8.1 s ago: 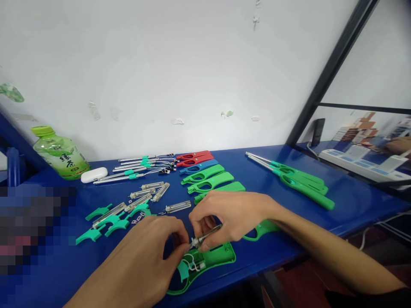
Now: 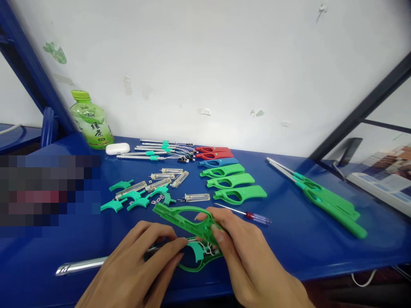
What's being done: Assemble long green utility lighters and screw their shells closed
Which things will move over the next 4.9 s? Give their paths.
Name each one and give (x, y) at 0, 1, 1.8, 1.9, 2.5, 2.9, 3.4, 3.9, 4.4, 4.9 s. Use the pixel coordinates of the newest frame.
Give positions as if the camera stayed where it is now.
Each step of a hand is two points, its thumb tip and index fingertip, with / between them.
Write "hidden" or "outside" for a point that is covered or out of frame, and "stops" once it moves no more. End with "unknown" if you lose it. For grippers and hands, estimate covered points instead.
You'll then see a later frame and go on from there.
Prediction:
green lighter shell cover: (202, 226) (198, 228) (197, 232) (197, 232) (229, 212) (227, 215) (207, 249) (208, 248) (208, 248) (209, 255)
left hand: (170, 252)/(188, 246) (173, 249)/(187, 244) (180, 255)/(187, 242) (188, 256)/(189, 242) (172, 249)/(180, 247) (160, 242)/(166, 228) (171, 260)/(180, 234) (168, 257)/(183, 239) (145, 256)/(182, 237) (157, 259)/(180, 245)
right hand: (216, 235)/(198, 214) (213, 231)/(193, 216) (210, 234)/(190, 220) (211, 234)/(190, 220) (236, 215)/(219, 197) (233, 218)/(214, 203) (211, 254)/(198, 237) (210, 256)/(197, 236) (209, 256)/(194, 231) (211, 262)/(198, 244)

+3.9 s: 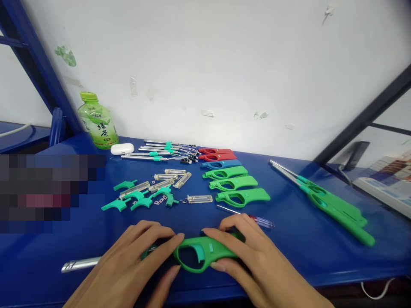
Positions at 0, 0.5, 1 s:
left hand: (171, 258)/(186, 240) (148, 256)/(185, 238) (160, 260)/(182, 247)
right hand: (213, 259)/(199, 238) (211, 258)/(197, 233) (213, 265)/(201, 246)

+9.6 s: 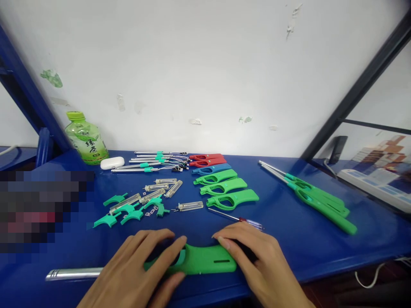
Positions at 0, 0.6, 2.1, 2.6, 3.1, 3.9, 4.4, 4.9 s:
green lighter body with long metal nozzle: (187, 259) (187, 251) hidden hidden (183, 253) (185, 252) stops
small screwdriver with red and clear handle: (240, 220) hidden hidden hidden hidden (273, 209) (231, 208) (227, 210)
left hand: (173, 270)/(186, 240) (166, 266)/(184, 239) unknown
right hand: (223, 236)/(214, 241) (195, 217)/(187, 217) (214, 227)/(219, 237) (219, 234)/(226, 247) (212, 237)/(233, 244) (277, 191)/(275, 185) (244, 193)/(233, 188) (237, 196)/(227, 191)

